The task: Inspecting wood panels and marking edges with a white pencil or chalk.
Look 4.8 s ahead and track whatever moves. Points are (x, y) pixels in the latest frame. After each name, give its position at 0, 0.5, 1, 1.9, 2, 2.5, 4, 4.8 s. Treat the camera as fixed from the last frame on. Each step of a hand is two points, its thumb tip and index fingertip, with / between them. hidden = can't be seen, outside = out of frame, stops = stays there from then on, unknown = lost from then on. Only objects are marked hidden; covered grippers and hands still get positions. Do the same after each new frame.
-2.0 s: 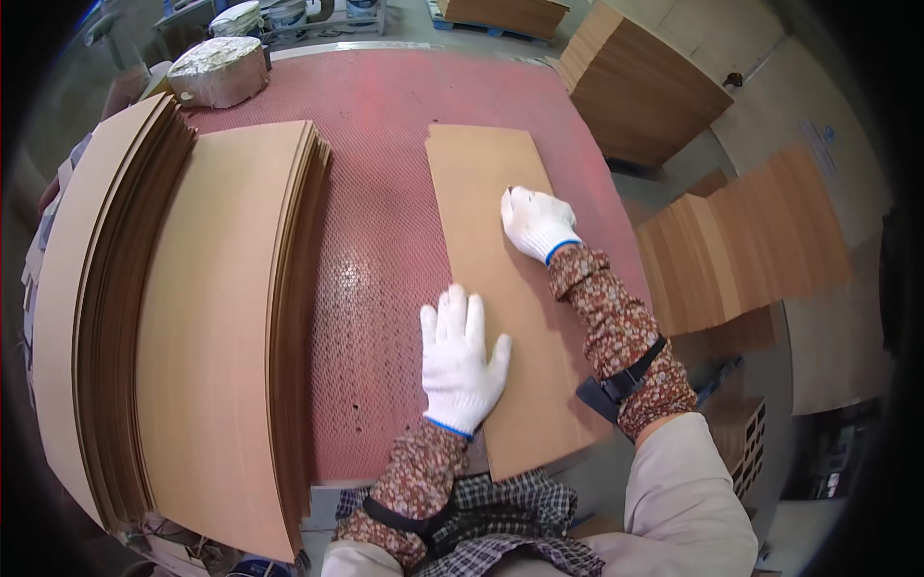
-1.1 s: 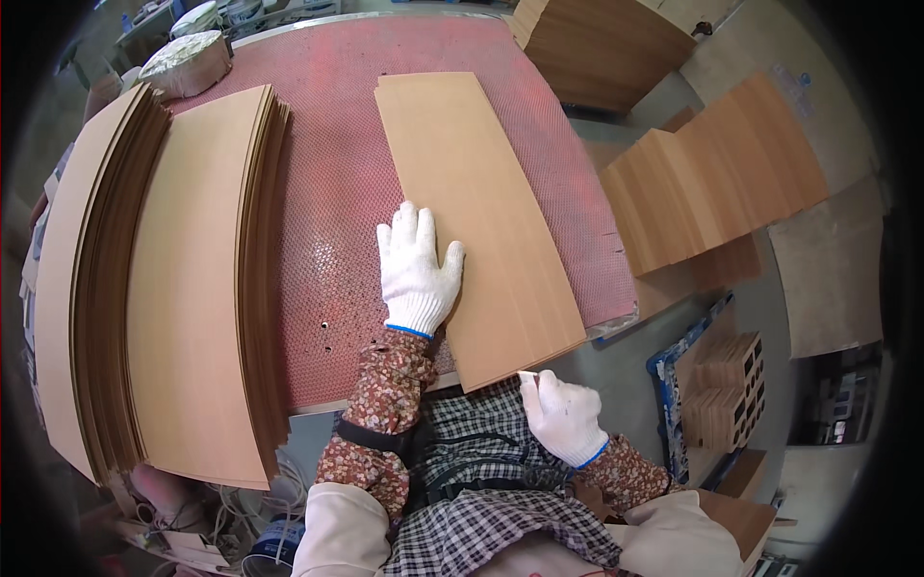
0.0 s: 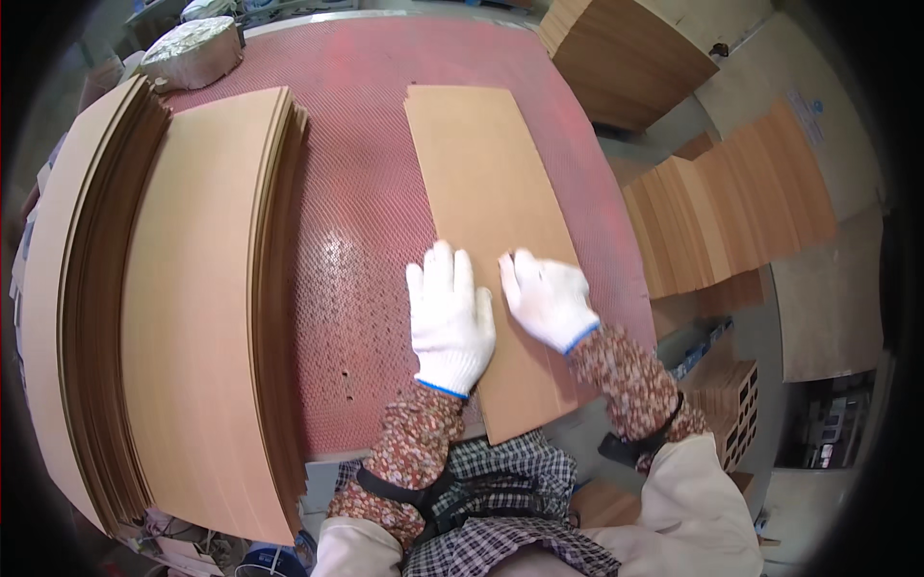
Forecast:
small white chalk piece: (507, 257) (457, 90) (458, 104) (466, 237) (461, 220) (445, 183) (409, 15) (414, 55)
left hand: (478, 294)/(457, 257) (490, 307)/(467, 267) (475, 277)/(453, 237) (412, 106)/(404, 85) (406, 103)/(401, 88) (405, 105)/(401, 94) (391, 73)/(387, 51) (398, 18)/(399, 12)
right hand: (505, 266)/(520, 273) (455, 104)/(466, 107) (454, 112)/(467, 118) (463, 237)/(482, 250) (453, 229)/(473, 243) (440, 189)/(458, 202) (403, 18)/(414, 28) (412, 54)/(420, 60)

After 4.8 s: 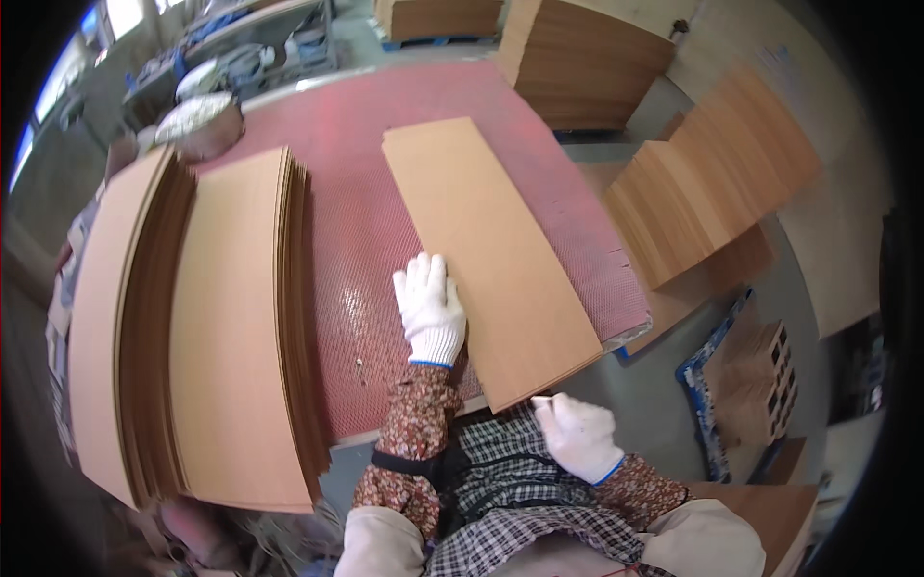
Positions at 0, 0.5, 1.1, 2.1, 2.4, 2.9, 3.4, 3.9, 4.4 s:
small white chalk piece: (540, 400) (577, 342) (535, 363) (308, 432) (360, 417) (572, 375) (578, 314) (563, 325) (562, 328)
thin light-brown wood panel: (479, 252) (481, 258) (455, 272) (231, 321) stops
left hand: (448, 283)/(442, 266) (482, 400)/(471, 385) (391, 398)/(398, 384) (219, 468)/(207, 461) (249, 470)/(224, 456) (454, 327)/(424, 297) (460, 305)/(426, 276) (465, 331)/(443, 306) (497, 425)/(466, 350)
right hand: (539, 404)/(557, 415) (573, 348)/(582, 354) (536, 372)/(531, 365) (304, 440)/(316, 433) (374, 440)/(358, 420) (573, 376)/(567, 387) (577, 320)/(579, 315) (561, 334)/(569, 322) (559, 334)/(568, 323)

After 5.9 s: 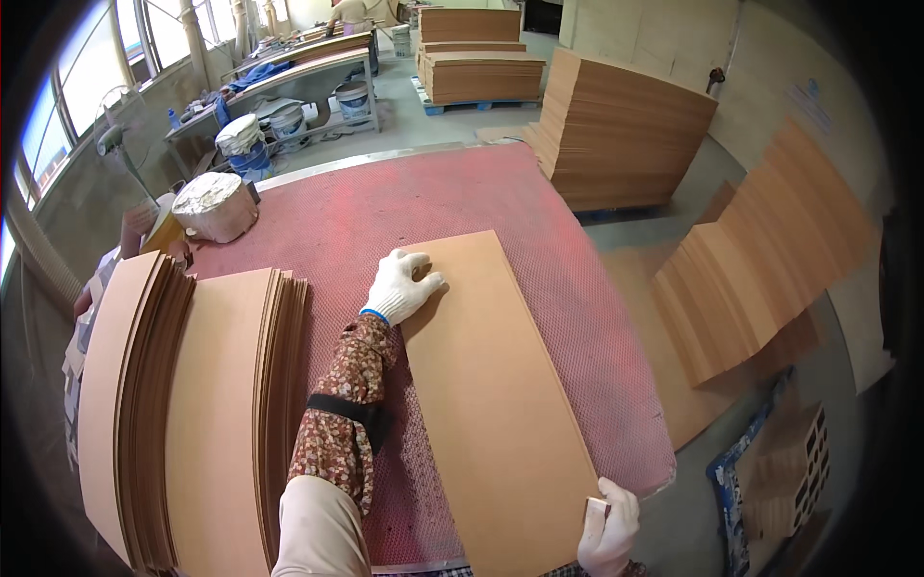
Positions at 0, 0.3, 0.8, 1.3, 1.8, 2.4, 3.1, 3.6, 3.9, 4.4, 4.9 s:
small white chalk piece: (596, 503) (610, 496) (606, 485) (603, 484) (586, 483) (583, 473) (585, 470) (602, 525) (601, 525) (597, 518) (547, 362)
thin light-brown wood panel: (491, 397) (495, 402) (465, 434) (491, 421) (485, 401) (480, 397) (477, 397) (494, 392) stops
left hand: (442, 281)/(424, 259) (430, 287)/(408, 257) (401, 362)/(355, 339) (452, 351)/(411, 321) (462, 427)/(423, 395) (464, 443)/(427, 405) (460, 462)/(420, 426) (481, 466)/(439, 432) (481, 465)/(440, 428) (483, 470)/(444, 432) (495, 482)/(454, 443)
right hand: (599, 502)/(597, 497) (609, 496)/(606, 489) (605, 490)/(601, 485) (602, 488)/(599, 485) (587, 487)/(585, 483) (584, 480)/(583, 475) (583, 477)/(586, 477) (597, 530)/(602, 529) (597, 529)/(605, 533) (594, 522)/(607, 534) (544, 370)/(557, 373)

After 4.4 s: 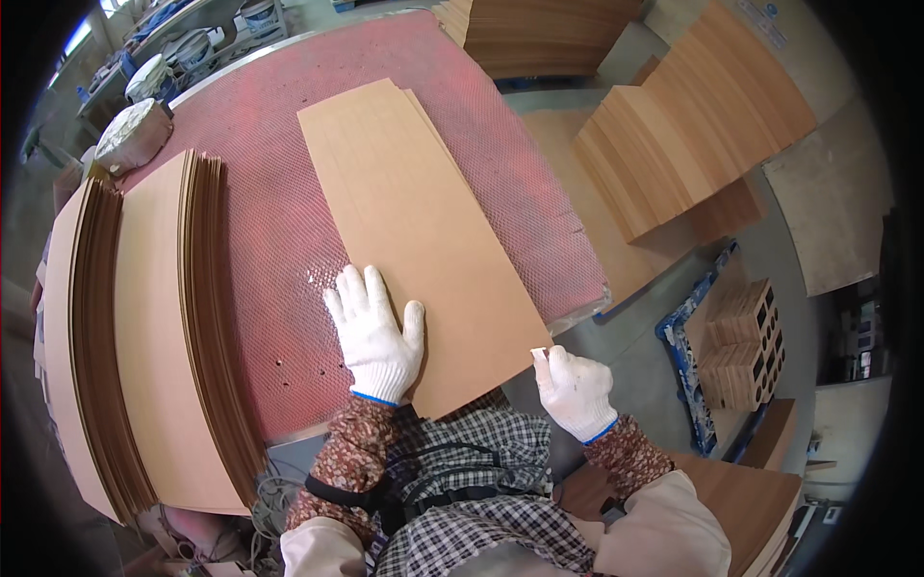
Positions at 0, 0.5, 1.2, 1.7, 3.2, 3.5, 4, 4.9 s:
small white chalk piece: (540, 352) (460, 192) (396, 86) (451, 163) (460, 224) (400, 118) (385, 90) (538, 393)
left hand: (411, 308)/(364, 271) (424, 318)/(375, 280) (441, 333)/(387, 291) (430, 314)/(381, 275) (429, 314)/(379, 277) (436, 323)/(385, 282) (440, 324)/(389, 284) (427, 303)/(377, 266)
right hand: (537, 356)/(555, 369) (456, 199)/(472, 204) (395, 92)/(406, 94) (446, 171)/(463, 173) (456, 234)/(473, 239) (399, 123)/(411, 129) (383, 103)/(395, 105) (537, 393)/(553, 402)

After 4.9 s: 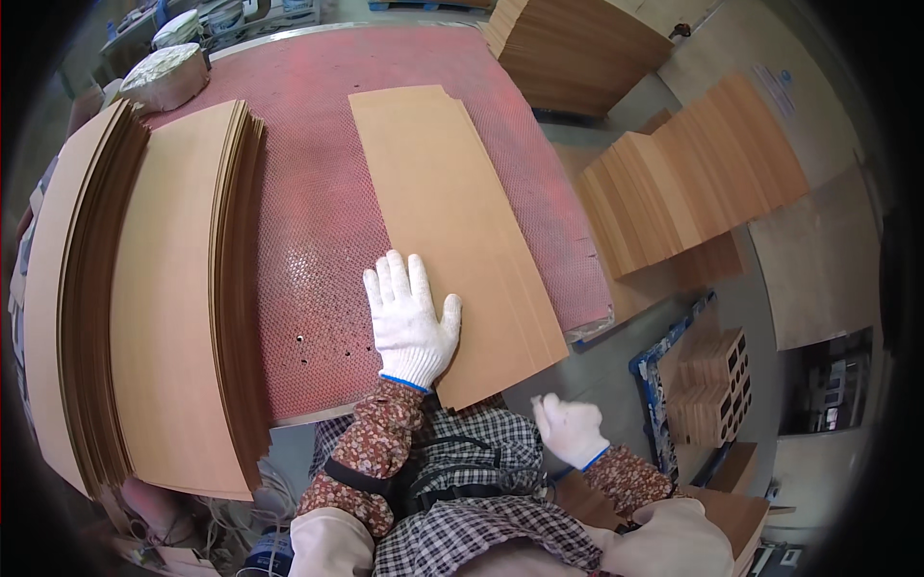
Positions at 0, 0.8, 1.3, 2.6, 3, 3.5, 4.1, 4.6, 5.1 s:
small white chalk piece: (537, 401) (518, 358) (437, 146) (521, 353) (521, 394) (508, 385) (421, 141) (402, 96) (455, 226)
left hand: (449, 301)/(408, 258) (452, 305)/(410, 262) (459, 314)/(416, 270) (453, 299)/(412, 257) (445, 297)/(411, 257) (436, 299)/(412, 261) (446, 313)/(419, 271) (452, 320)/(426, 279) (448, 308)/(423, 271)
right hand: (536, 401)/(550, 411) (512, 368)/(528, 378) (435, 153)/(447, 159) (519, 359)/(524, 357) (516, 401)/(532, 414) (504, 391)/(521, 402) (417, 147)/(429, 154) (402, 107)/(409, 111) (453, 231)/(471, 237)

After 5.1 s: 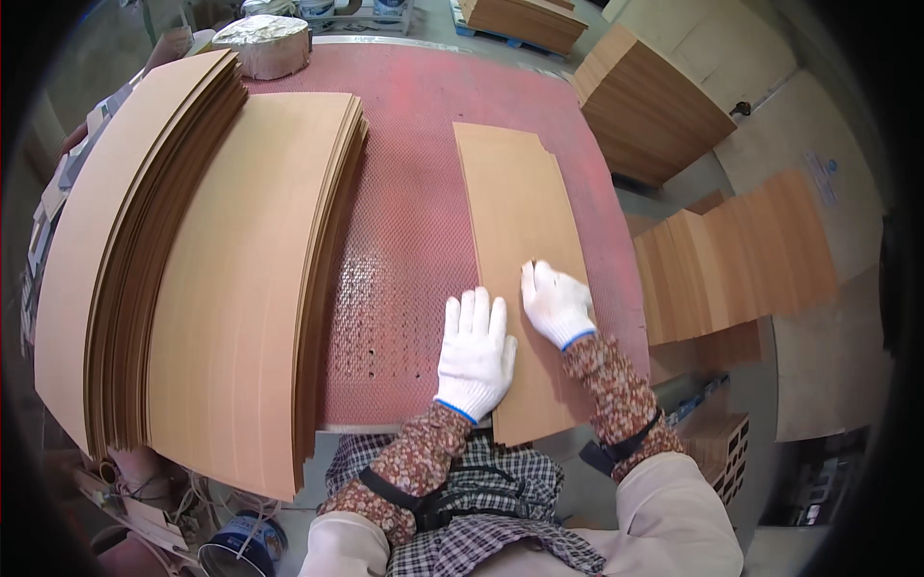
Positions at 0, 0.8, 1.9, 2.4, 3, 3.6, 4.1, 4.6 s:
small white chalk piece: (527, 265) (538, 439) (495, 177) (487, 136) (486, 188) (517, 220) (520, 213) (487, 204)
thin light-brown wood panel: (525, 260) (525, 260) (525, 260) (525, 260) (525, 260) (525, 260) (487, 130) (468, 122)
left hand: (509, 341)/(495, 301) (502, 335)/(493, 297) (508, 354)/(496, 313) (509, 360)/(498, 319) (467, 186)/(463, 158) (461, 158)/(460, 137) (438, 187)/(437, 177) (398, 147)/(402, 159)
right hand: (526, 270)/(538, 279) (533, 447)/(545, 460) (489, 183)/(499, 190) (483, 146)/(491, 148) (482, 192)/(494, 205) (512, 222)/(520, 234) (518, 212)/(526, 228) (487, 201)/(482, 215)

